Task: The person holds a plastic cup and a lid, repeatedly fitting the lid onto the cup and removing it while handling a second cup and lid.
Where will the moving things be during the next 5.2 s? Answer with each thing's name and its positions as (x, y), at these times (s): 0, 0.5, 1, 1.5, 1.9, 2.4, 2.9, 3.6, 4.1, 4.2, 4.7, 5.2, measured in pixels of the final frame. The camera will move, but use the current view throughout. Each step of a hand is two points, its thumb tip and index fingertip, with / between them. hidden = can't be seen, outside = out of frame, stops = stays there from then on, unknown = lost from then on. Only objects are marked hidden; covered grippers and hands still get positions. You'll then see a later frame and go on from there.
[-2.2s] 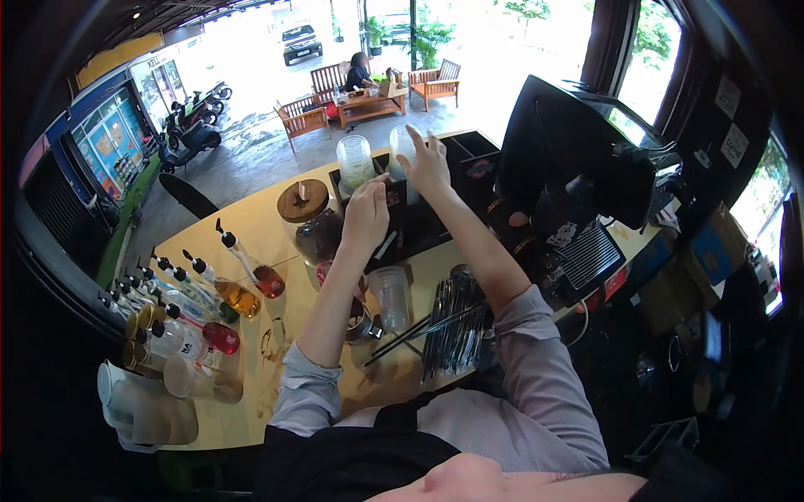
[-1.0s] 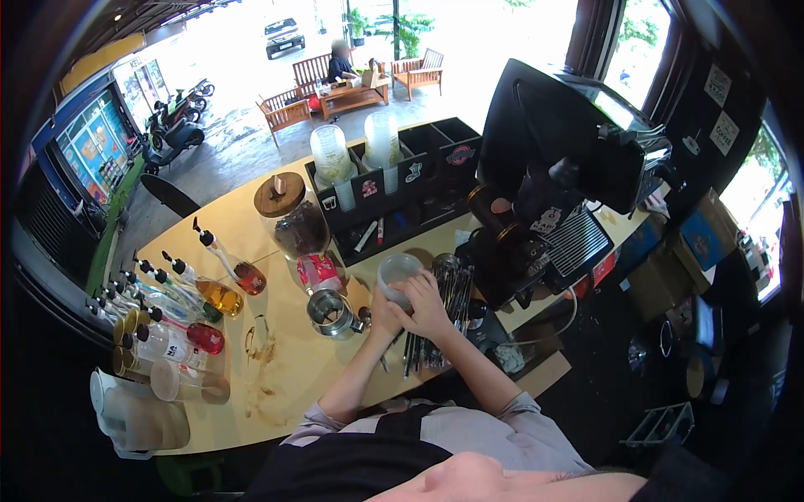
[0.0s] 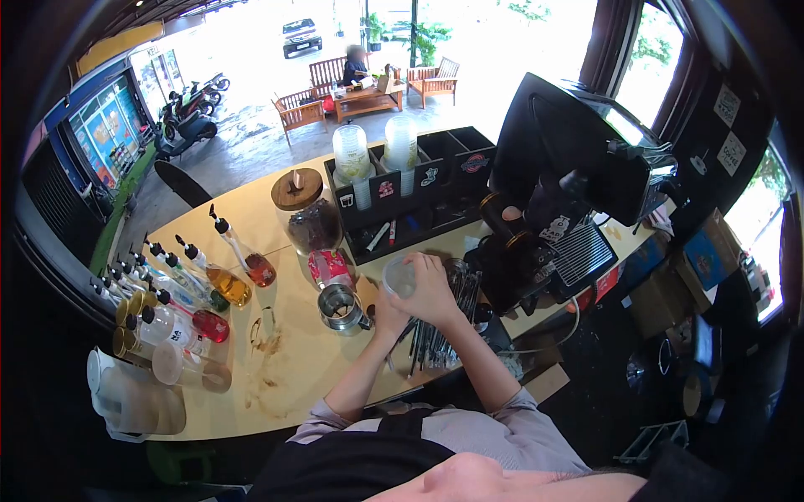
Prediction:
clear plastic cup: (401, 280) (403, 280) (406, 273) (433, 239) (412, 236) (455, 164) (448, 131) (437, 154) stops
stack of clear plastic cups: (400, 289) (402, 289) (404, 285) (407, 287) (407, 287) (407, 287) (407, 287) (407, 287) (402, 286) (401, 291) (406, 288) (412, 275)
left hand: (417, 288)/(399, 266) (424, 302)/(386, 267) (425, 294)/(394, 264) (397, 288)/(375, 254) (379, 241)/(380, 214) (409, 178)/(416, 162) (426, 158)/(426, 145) (402, 190)/(403, 179) (394, 297)/(378, 276) (398, 302)/(375, 282) (419, 290)/(394, 266) (421, 274)/(405, 257)
right hand: (396, 291)/(406, 256) (396, 296)/(410, 254) (396, 285)/(413, 244) (433, 259)/(474, 219) (414, 266)/(435, 227) (439, 169)/(478, 131) (440, 130)/(467, 114) (435, 147)/(443, 146) (404, 299)/(397, 252) (405, 303)/(398, 257) (405, 297)/(409, 255) (408, 280)/(416, 239)

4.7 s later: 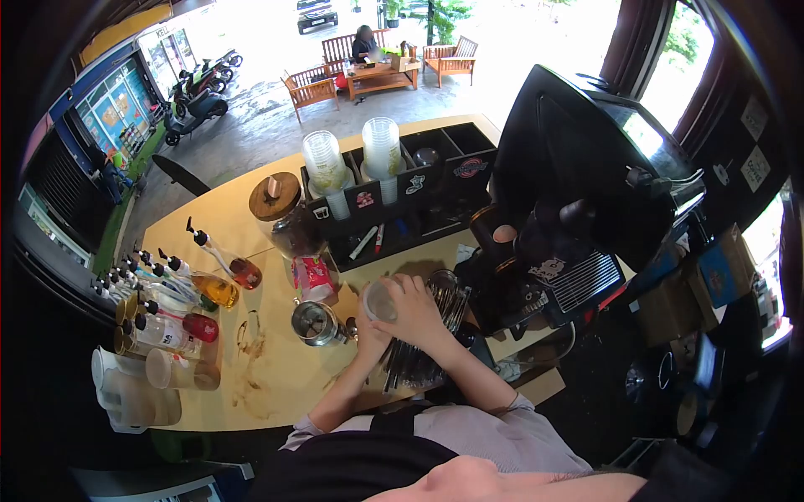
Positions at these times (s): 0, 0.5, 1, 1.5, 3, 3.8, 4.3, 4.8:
clear plastic cup: (382, 302) (388, 289) (411, 245) (416, 238) (427, 130) (428, 159) stops
stack of clear plastic cups: (382, 309) (388, 297) (393, 293) (392, 294) (392, 294) (392, 294) (386, 302) (386, 299)
left hand: (398, 308)/(373, 282) (400, 293)/(385, 272) (414, 308)/(381, 279) (384, 305)/(375, 276) (385, 244)/(389, 228) (381, 281)/(369, 254) (404, 314)/(369, 271) (405, 314)/(381, 277)
right hand: (377, 322)/(384, 276) (380, 305)/(391, 262) (407, 267)/(437, 219) (432, 257)/(436, 242) (418, 142)/(435, 108) (415, 165)/(428, 145) (378, 313)/(385, 269) (377, 306)/(394, 266)

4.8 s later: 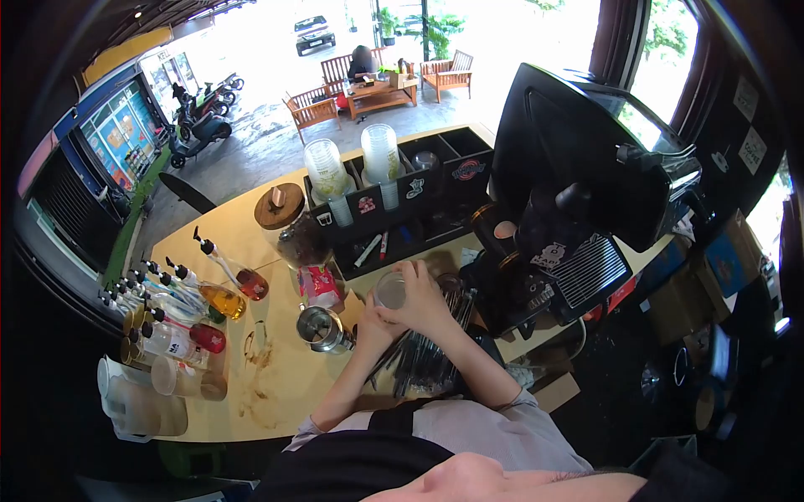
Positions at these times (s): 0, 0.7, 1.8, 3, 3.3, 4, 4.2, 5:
clear plastic cup: (392, 291) (382, 258) (437, 156) (434, 162) (433, 162) (425, 160) stops
clear plastic cup: hidden hidden (400, 297) (400, 297) (400, 297) (387, 295) (391, 296) (383, 307)
stack of clear plastic cups: (391, 300) (400, 300) (400, 300) (400, 300) (400, 300) (388, 302) (392, 302) (381, 313)
left hand: (411, 317)/(385, 281) (364, 285)/(372, 257) (388, 220)/(394, 202) (392, 234)/(397, 218) (385, 245)/(389, 228) (411, 322)/(365, 280) (413, 315)/(374, 277) (406, 324)/(378, 288)
right hand: (381, 307)/(397, 267) (393, 283)/(414, 245) (430, 159)/(458, 134) (420, 152)/(424, 151) (418, 156)/(426, 148) (390, 319)/(391, 272) (388, 319)/(399, 267) (381, 327)/(398, 283)

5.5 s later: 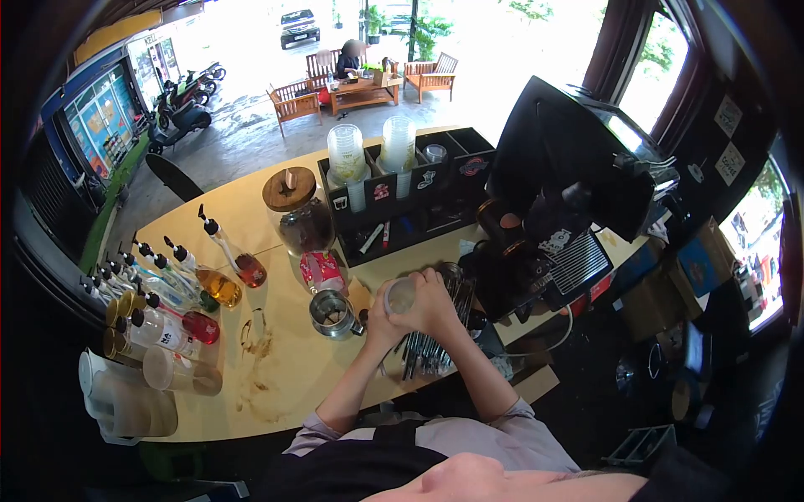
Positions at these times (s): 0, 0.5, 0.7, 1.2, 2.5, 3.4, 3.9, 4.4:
clear plastic cup: (401, 296) (405, 298) (405, 301) (405, 298) (410, 280) (406, 235) (447, 183) (445, 130)
left hand: (421, 314)/(395, 278) (424, 319)/(396, 279) (423, 318)/(395, 280) (423, 316)/(395, 279) (427, 311)/(398, 272) (374, 248)/(375, 213) (399, 189)/(403, 170) (394, 189)/(394, 168)
right hand: (394, 314)/(414, 274) (399, 317)/(419, 275) (398, 318)/(419, 278) (399, 315)/(418, 277) (410, 295)/(423, 248) (415, 267)/(429, 229) (438, 188)/(463, 166) (436, 133)/(456, 108)

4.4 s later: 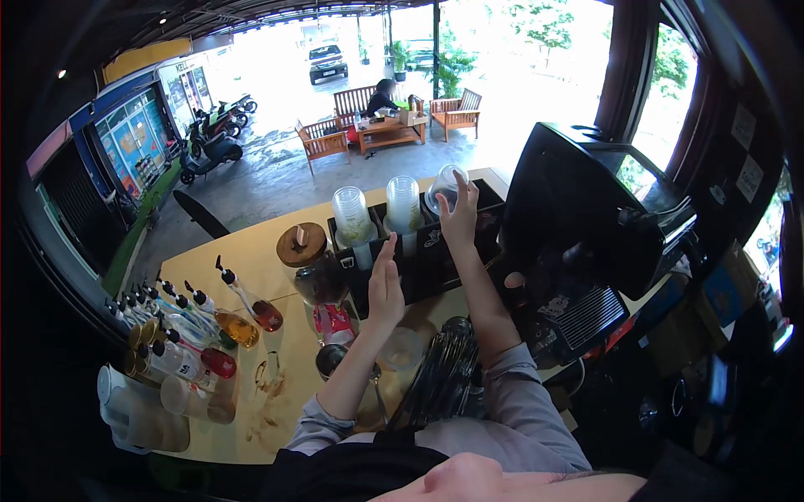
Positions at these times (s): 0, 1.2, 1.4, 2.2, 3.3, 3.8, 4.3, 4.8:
clear plastic cup: (447, 190) (444, 210) stops
clear plastic cup: (401, 349) (401, 349) (401, 349) (396, 352) (407, 341) (390, 336) (406, 327) (424, 290)
left hand: (390, 257)/(394, 233) (390, 283)/(392, 259) (387, 289)/(386, 265) (414, 373)/(372, 337) (391, 360)/(369, 334) (358, 359)/(357, 321) (374, 344)/(380, 307) (395, 278)/(411, 258)
right hand: (439, 192)/(458, 166) (437, 208)/(447, 199) (427, 214)/(442, 195) (390, 370)/(400, 325) (406, 346)/(424, 304) (398, 363)/(417, 322) (402, 347)/(424, 315) (413, 300)/(440, 256)

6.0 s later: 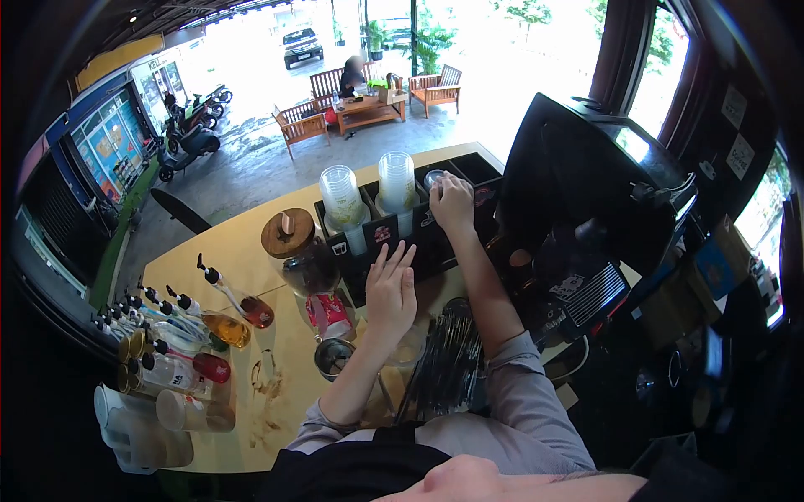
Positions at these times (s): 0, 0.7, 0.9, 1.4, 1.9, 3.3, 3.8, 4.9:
clear plastic cup: (404, 348) (404, 348) (404, 348) (401, 350) (403, 353) (422, 338) (416, 331) (453, 175)
left hand: (409, 265)/(414, 243) (385, 319)/(381, 290) (394, 347)/(381, 317) (418, 371)/(381, 328) (413, 361)/(387, 330) (427, 358)/(378, 321) (383, 348)/(390, 308) (421, 212)/(413, 186)
right hand: (434, 183)/(440, 172) (425, 234)/(438, 200) (409, 307)/(415, 273) (397, 367)/(399, 323) (399, 370)/(405, 323) (428, 347)/(445, 302) (421, 350)/(443, 296) (443, 174)/(470, 150)

